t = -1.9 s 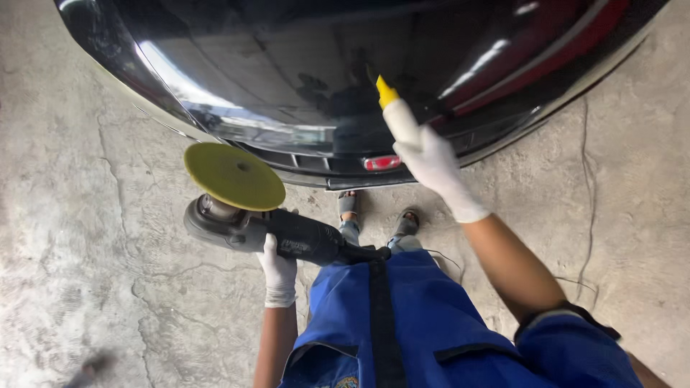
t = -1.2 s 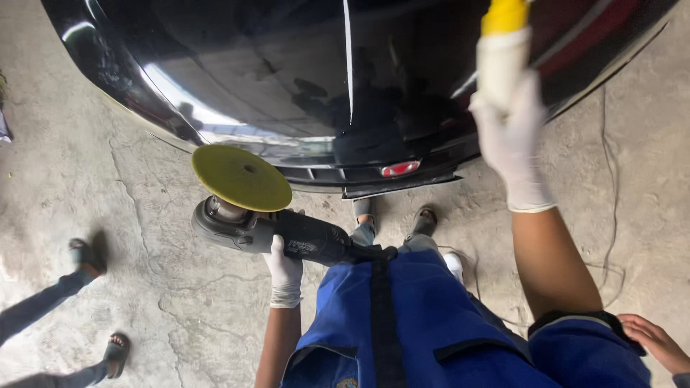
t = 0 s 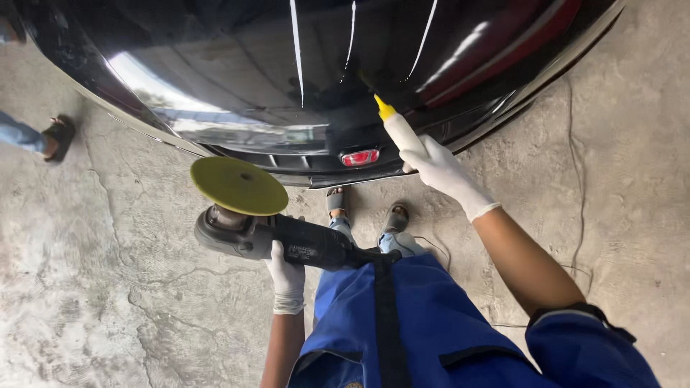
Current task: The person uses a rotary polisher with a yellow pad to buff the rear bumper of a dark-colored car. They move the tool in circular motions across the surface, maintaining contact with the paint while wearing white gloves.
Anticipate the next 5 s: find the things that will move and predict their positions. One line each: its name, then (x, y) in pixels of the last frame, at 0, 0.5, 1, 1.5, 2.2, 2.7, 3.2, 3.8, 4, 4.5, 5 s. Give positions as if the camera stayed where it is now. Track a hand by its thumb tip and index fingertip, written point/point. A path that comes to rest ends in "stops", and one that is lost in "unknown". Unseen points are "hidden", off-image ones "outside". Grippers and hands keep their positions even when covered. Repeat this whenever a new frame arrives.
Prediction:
dark gray rotary polisher with yellow pad: (276, 236) (227, 252) (205, 207) (238, 191) (360, 210) (396, 205) (326, 96) (290, 87) (301, 78) (371, 63) (424, 74)
white squeeze bottle with yellow nozzle: (402, 133) (267, 69) (154, 350) outside hidden hidden hidden hidden hidden hidden hidden
left hand: (275, 228)/(273, 215) (228, 244)/(226, 233) (204, 210)/(207, 189) (243, 198)/(229, 169) (401, 261)/(381, 220) (409, 243)/(396, 198) (296, 75)/(297, 35) (255, 35)/(269, 47) (264, 29)/(280, 39) outside/(371, 13) (426, 6)/(433, 16)
right hand: (397, 149)/(407, 149) (253, 94)/(273, 92) (169, 366)/(166, 348) (314, 368)/(289, 351) (424, 260)/(437, 213) (393, 277)/(414, 241) (360, 178)/(373, 144) (322, 140)/(330, 131) (332, 134)/(342, 123) (394, 130)/(397, 119) (438, 137)/(438, 118)

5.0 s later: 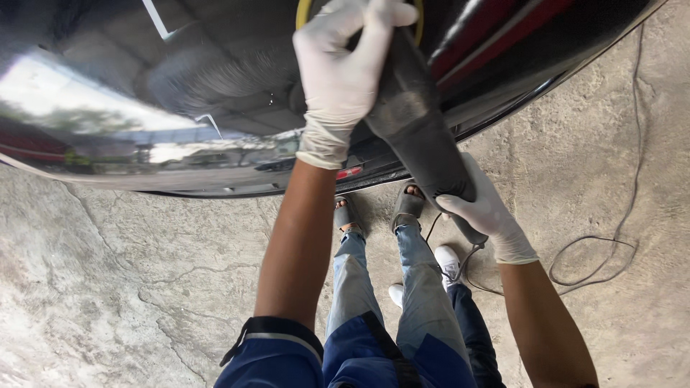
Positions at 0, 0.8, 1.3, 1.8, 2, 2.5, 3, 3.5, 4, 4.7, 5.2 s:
dark gray rotary polisher with yellow pad: (406, 113) (401, 139) (311, 170) (226, 183) (201, 189) (232, 191) (299, 184) (340, 173) (369, 170) (400, 153) (451, 133)
left hand: outside/(411, 16) (405, 61)/(420, 75) (266, 105)/(290, 114) (137, 136)/(177, 141) (99, 149)/(143, 149) (139, 162)/(173, 157) (222, 140)/(255, 143) (285, 120)/(306, 124) (319, 112)/(343, 118) (376, 95)/(396, 102) (466, 71)/(476, 80)
right hand: (440, 197)/(441, 153) (413, 215)/(410, 183) (344, 233)/(353, 197) (286, 245)/(305, 204) (274, 247)/(293, 207) (307, 245)/(319, 205) (357, 238)/(367, 201) (389, 230)/(396, 191) (415, 223)/(412, 191) (440, 213)/(437, 185) (472, 202)/(467, 181)

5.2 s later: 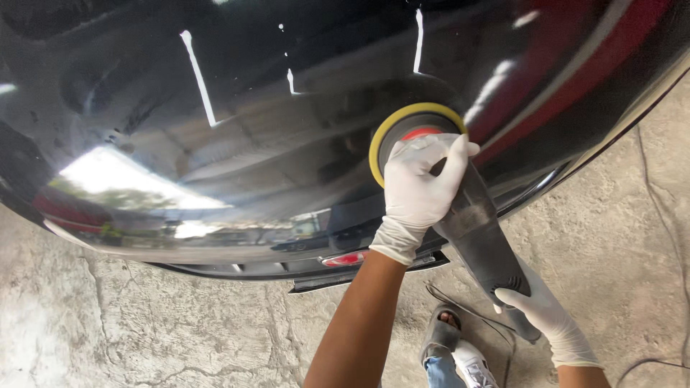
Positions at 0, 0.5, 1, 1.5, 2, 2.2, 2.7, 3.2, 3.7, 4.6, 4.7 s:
dark gray rotary polisher with yellow pad: (461, 210) (441, 234) (358, 261) (286, 274) (211, 272) (175, 262) (218, 230) (371, 174) (478, 155) (370, 149) (349, 151)
left hand: (464, 141)/(476, 151) (444, 175)/(454, 185) (332, 212)/(346, 221) (239, 233)/(254, 235) (147, 229)/(165, 231) (96, 229)/(121, 224) (148, 172)/(171, 172) (332, 86)/(351, 100) (487, 43)/(496, 59) (378, 30)/(386, 67) (354, 35)/(368, 69)
right hand: (495, 292)/(487, 269) (462, 307)/(458, 275) (391, 330)/(398, 290) (338, 338)/(357, 301) (269, 335)/(299, 296) (240, 322)/(274, 281) (282, 303)/(312, 271) (429, 272)/(433, 255) (510, 256)/(503, 252) (387, 264)/(380, 264) (366, 264)/(360, 269)

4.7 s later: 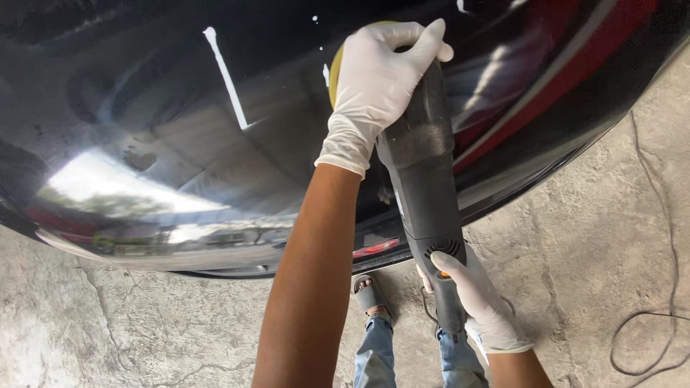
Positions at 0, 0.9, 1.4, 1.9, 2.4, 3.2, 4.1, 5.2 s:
dark gray rotary polisher with yellow pad: (416, 145) (306, 170) (268, 178) (225, 189) (176, 204) (198, 216) (317, 164) (517, 87)
left hand: (441, 25)/(447, 59) (281, 57)/(303, 84) (228, 68)/(251, 91) (167, 88)/(198, 103) (101, 117)/(133, 129) (106, 160)/(137, 165) (243, 80)/(265, 92) outside
right hand: (432, 256)/(417, 259) (348, 270)/(346, 247) (320, 272)/(326, 255) (286, 279)/(301, 264) (252, 289)/(274, 269) (291, 278)/(314, 251) (401, 246)/(410, 224) (555, 194)/(539, 184)

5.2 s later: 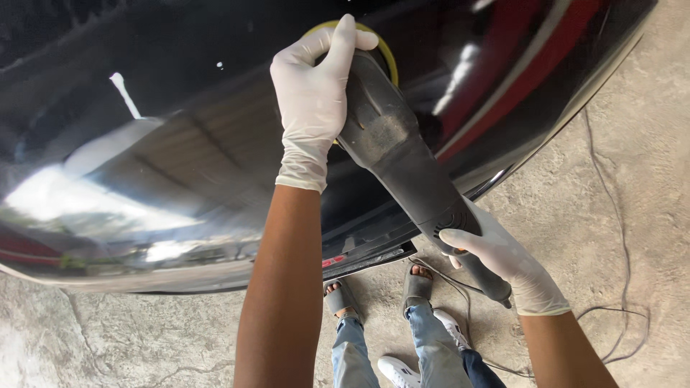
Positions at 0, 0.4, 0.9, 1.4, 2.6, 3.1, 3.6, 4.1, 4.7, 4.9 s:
dark gray rotary polisher with yellow pad: (388, 145) (428, 126) (399, 127) (397, 111) (316, 127) (287, 137) (266, 147) (227, 149) (180, 165) (161, 177)
left hand: (350, 20)/(374, 44) outside/(440, 17) (399, 40)/outside (421, 133)/(386, 130) (320, 145)/(322, 152) (299, 160)/(297, 165) (263, 166)/(273, 167) (224, 168)/(240, 170) (161, 184)/(187, 184) (143, 189)/(171, 192)
right hand: (441, 235)/(434, 222) (457, 226)/(451, 232) (406, 238)/(395, 246) (413, 228)/(397, 232) (348, 229)/(346, 240) (329, 239)/(326, 234) (311, 241)/(311, 245) (288, 246)/(288, 244) (256, 253)/(257, 246) (235, 260)/(239, 249)

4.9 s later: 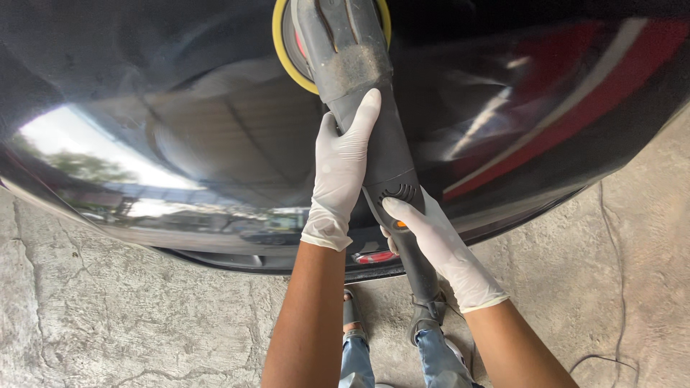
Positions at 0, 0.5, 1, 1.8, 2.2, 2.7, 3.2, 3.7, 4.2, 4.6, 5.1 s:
dark gray rotary polisher with yellow pad: (357, 92) (298, 98) (233, 121) (258, 73) (357, 44) (500, 22) (603, 15) (659, 31) (567, 58) (491, 74) (425, 90)
left hand: (384, 83)/(364, 109) (312, 97)/(307, 107) (242, 110)/(253, 112) (267, 62)/(274, 74) (381, 38)/(364, 56) (539, 16)/(490, 36) (661, 8)/(605, 28) outside/(671, 37) (626, 65)/(558, 54) (538, 82)/(489, 69) (460, 95)/(424, 85)
right hand: (386, 202)/(377, 197) (337, 207)/(347, 204) (293, 218)/(318, 214) (320, 185)/(346, 187) (409, 159)/(421, 170) (523, 141)/(517, 156) (591, 140)/(574, 151) (614, 152)/(589, 174) (541, 183)/(513, 190) (481, 195)/(463, 195) (433, 207)/(423, 201)

